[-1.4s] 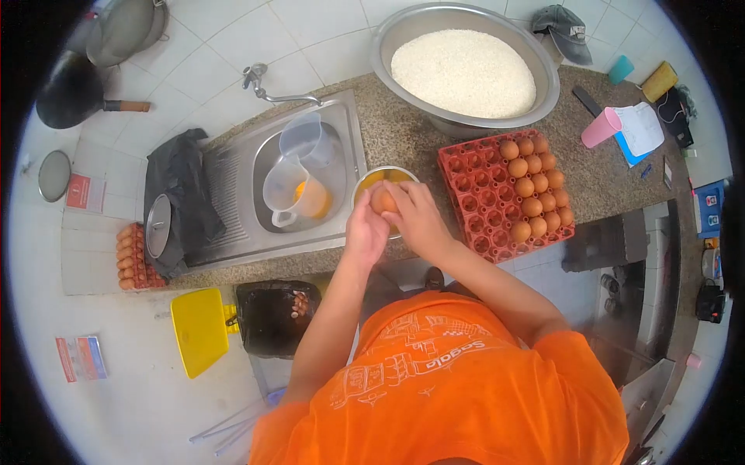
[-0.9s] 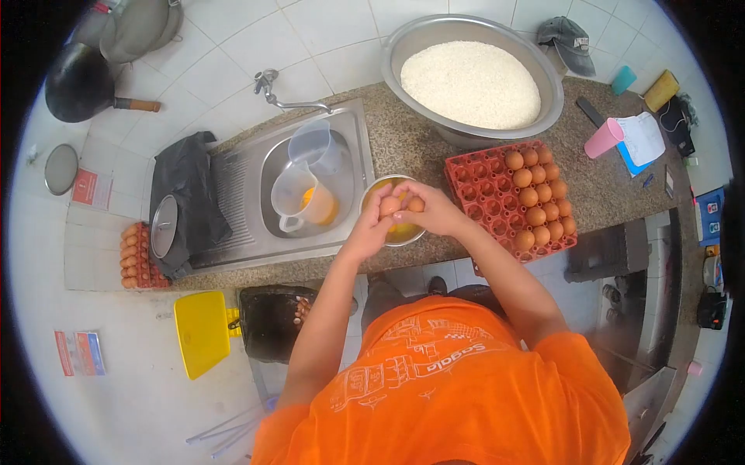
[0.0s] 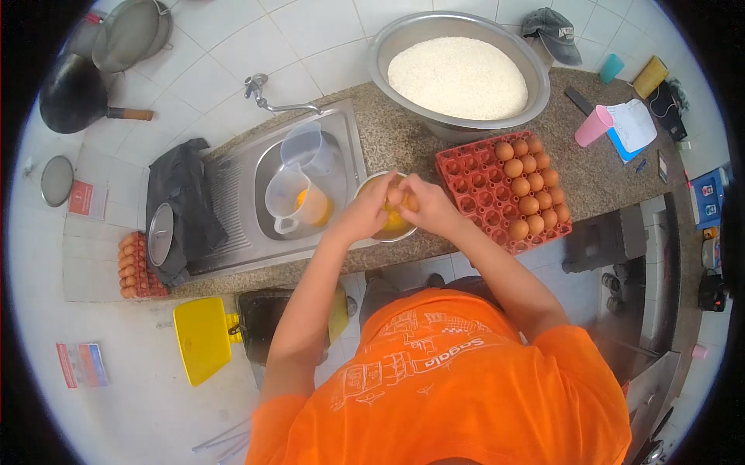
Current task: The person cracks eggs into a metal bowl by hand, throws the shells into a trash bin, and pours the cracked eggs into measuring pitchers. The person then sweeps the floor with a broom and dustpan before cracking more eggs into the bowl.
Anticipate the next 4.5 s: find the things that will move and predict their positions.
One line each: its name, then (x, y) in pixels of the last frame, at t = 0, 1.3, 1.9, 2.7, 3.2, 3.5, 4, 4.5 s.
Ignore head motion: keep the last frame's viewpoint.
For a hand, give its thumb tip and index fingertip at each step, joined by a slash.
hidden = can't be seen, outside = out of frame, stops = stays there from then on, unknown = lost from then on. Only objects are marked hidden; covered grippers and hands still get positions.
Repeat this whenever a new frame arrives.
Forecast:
brown egg: (412, 202) hidden (414, 194) (404, 201) (415, 200) (422, 199) (435, 198) (414, 197)
brown egg: (519, 230) (459, 222) (382, 200) (382, 197) (274, 322) hidden hidden hidden
brown egg: (529, 205) (529, 205) (529, 205) (529, 205) (528, 205) (528, 205) (403, 206) (384, 203)
left hand: (383, 206)/(396, 171) (445, 219)/(454, 208) (389, 204)/(386, 185) (388, 211)/(391, 183) (257, 302)/(256, 302) (322, 245)/(312, 228) (403, 200)/(414, 195) (391, 208)/(384, 187)
right hand: (402, 207)/(400, 191) (450, 240)/(448, 216) (401, 202)/(404, 182) (397, 200)/(397, 186) (519, 211)/(534, 192) (530, 213)/(544, 202) (425, 218)/(424, 191) (399, 206)/(399, 188)

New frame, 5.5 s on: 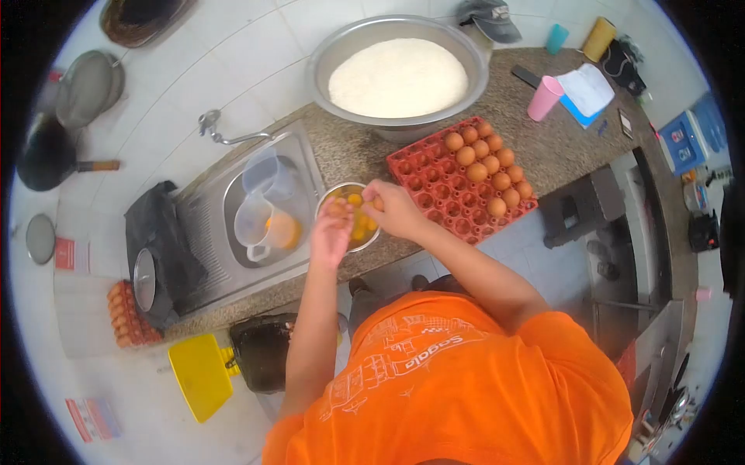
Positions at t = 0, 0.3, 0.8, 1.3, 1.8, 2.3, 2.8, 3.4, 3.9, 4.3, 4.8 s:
brown egg: (377, 203) (370, 203) (358, 203) (346, 202) (365, 202) (362, 201) (369, 198) (358, 206) (347, 214) (353, 208) (361, 201)
brown egg: (336, 208) (255, 324) hidden hidden hidden hidden hidden hidden hidden hidden hidden
brown egg: (476, 172) (474, 171) (388, 219) (343, 221) (328, 204) (338, 205) (334, 212) (226, 316) hidden hidden hidden
brown egg: (454, 141) (454, 141) (454, 141) (454, 141) (454, 141) (454, 141) (454, 141) (391, 194) (342, 237) (350, 220) (343, 208)
left hand: (334, 217)/(335, 196) (236, 323)/(246, 313) (342, 242)/(343, 225) (331, 210)/(342, 201) (348, 203)/(339, 185) (349, 212)/(343, 203) (351, 217)/(338, 195) (263, 361)/(262, 365) (309, 238)/(318, 225) (351, 224)/(342, 204) (348, 214)/(340, 199)
right hand: (371, 205)/(374, 194) (474, 177)/(486, 159) (397, 234)/(383, 210) (356, 226)/(341, 208) (354, 190)/(350, 181) (353, 210)/(349, 199) (354, 209)/(354, 194) (448, 143)/(454, 133) (351, 223)/(347, 199) (355, 200)/(352, 195) (356, 211)/(342, 194)

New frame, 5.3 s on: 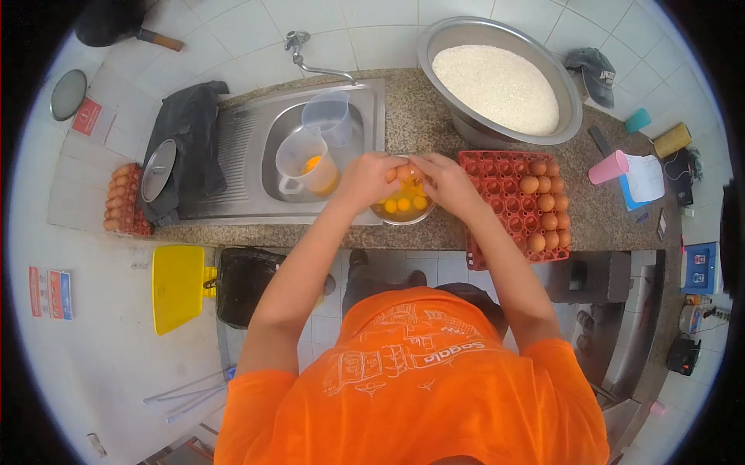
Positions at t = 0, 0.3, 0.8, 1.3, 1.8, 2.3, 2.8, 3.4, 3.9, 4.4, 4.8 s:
small metal bowl: (402, 192) (402, 192) (399, 188) (371, 125) (347, 88) (343, 83) (326, 85) (380, 104) (415, 161) stops
brown egg: hidden hidden hidden hidden (237, 153) (242, 176) hidden hidden hidden (413, 166) (421, 155)
brown egg: (399, 173) (398, 164) (228, 272) hidden hidden hidden hidden hidden hidden hidden hidden
brown egg: (529, 185) (529, 185) (529, 185) (529, 185) (529, 185) (529, 185) (529, 185) (529, 185) (529, 185) (491, 166) (447, 148)
left hand: (397, 180)/(404, 162) (395, 168)/(399, 163) (225, 288)/(230, 289) (239, 272)/(243, 275) (246, 142)/(248, 137) (249, 163)/(254, 164) (286, 121)/(284, 120) (314, 116)/(322, 110) (305, 82)/(309, 82) (403, 144)/(421, 152) (409, 131)/(429, 141)
right hand: (424, 180)/(414, 156) (409, 179)/(410, 157) (417, 205)/(425, 189) (386, 142)/(392, 128) (354, 102)/(361, 92) (348, 94)/(360, 79) (339, 99)/(342, 70) (377, 124)/(401, 110) (420, 189)/(433, 194) (527, 181)/(541, 168) (443, 154)/(455, 135)

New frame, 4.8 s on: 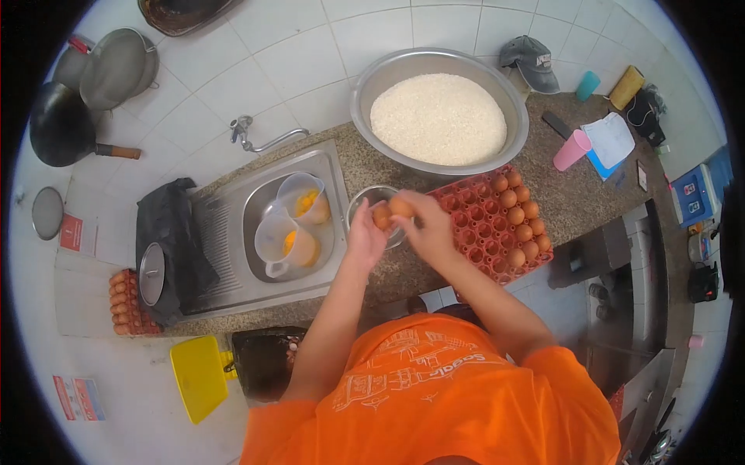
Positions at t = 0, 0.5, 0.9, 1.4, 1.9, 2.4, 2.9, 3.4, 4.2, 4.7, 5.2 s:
blue broom: (262, 455) (262, 455) (262, 455) (262, 455) (262, 455) (262, 455) (262, 455) (262, 455) (262, 455) (243, 457) (274, 455)
brown egg: (382, 216) (373, 212) (372, 207) (351, 208) (309, 253) (290, 411) outside outside outside outside outside
brown egg: (400, 208) (383, 203) (391, 205) (357, 236) (306, 284) (237, 351) hidden hidden hidden outside hidden
left hand: (364, 198)/(386, 200) (374, 213)/(373, 197) (379, 212)/(374, 190) (352, 209)/(346, 191) (308, 257)/(299, 235) (290, 414)/(279, 402) outside outside outside outside outside
right hand: (398, 216)/(404, 194) (381, 207)/(384, 192) (381, 216)/(377, 200) (381, 217)/(380, 217) (367, 219)/(376, 213) (227, 356)/(224, 356) (277, 397)/(275, 390) outside outside outside outside

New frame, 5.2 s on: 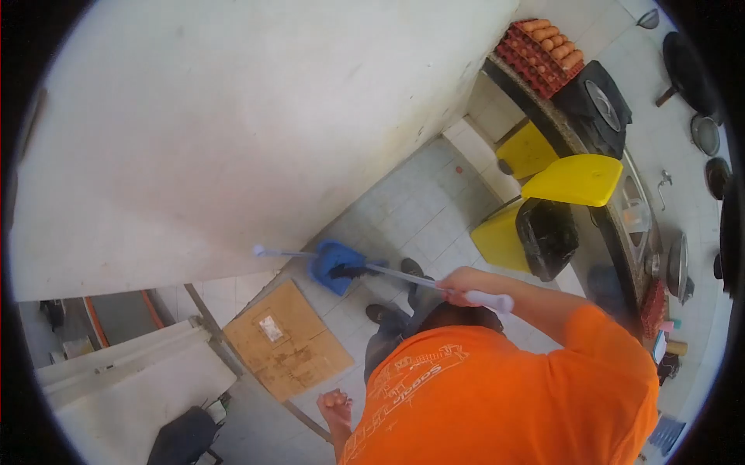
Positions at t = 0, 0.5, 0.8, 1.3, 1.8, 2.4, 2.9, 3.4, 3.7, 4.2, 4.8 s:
blue broom: (402, 277) (469, 201) (472, 212) (444, 263) (462, 280) (391, 298) (381, 299) (375, 303) (373, 306) (317, 256) (326, 256)
brown egg: (329, 400) (331, 355) (341, 355) (349, 374) (338, 428) hidden hidden hidden hidden hidden (438, 390)
brown egg: (459, 170) (465, 175) (473, 182) (378, 234) (325, 262) stops
left hand: (319, 395)/(331, 396) (321, 346)/(335, 351) (329, 347)/(342, 345) (338, 369)/(353, 365) (328, 422)/(338, 423) (339, 429)/(347, 430) (365, 440)/(373, 435) (369, 442)/(376, 440) (355, 446)/(365, 443) (347, 451)/(358, 450) (418, 385)/(449, 375)
right hand: (438, 287)/(443, 296) (485, 221)/(486, 225) (515, 228)/(511, 233) (490, 281)/(489, 284) (491, 337)/(492, 331) (418, 353)/(421, 345) (399, 342)/(398, 335) (392, 357)/(397, 349) (369, 352)/(370, 346) (279, 233)/(284, 242) (453, 420)/(442, 407)

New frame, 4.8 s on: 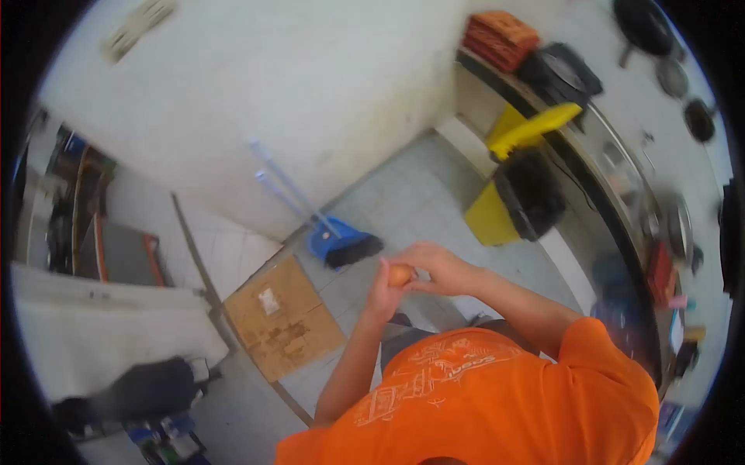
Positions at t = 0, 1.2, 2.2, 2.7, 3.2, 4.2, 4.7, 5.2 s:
brown egg: (398, 276) (650, 227) (661, 224) (654, 200) hidden hidden hidden hidden
brown egg: hidden (655, 241) (665, 232) hidden hidden (673, 232) (660, 227) (665, 229)
brown egg: hidden (670, 269) (670, 269) hidden hidden (647, 227) (645, 222) (654, 222)
left hand: (375, 261)/(410, 261) (655, 234)/(650, 214) (658, 225)/(665, 226) (652, 191)/(654, 195) (620, 174)/(615, 168) (660, 220)/(659, 222) (653, 224)/(655, 217) (659, 222)/(665, 221)
right hand: (409, 294)/(392, 265) (654, 236)/(654, 228) (664, 227)/(664, 227) (673, 262)/(674, 269) (671, 264)/(673, 269) (670, 232)/(675, 228) (659, 225)/(660, 221) (663, 226)/(664, 224)

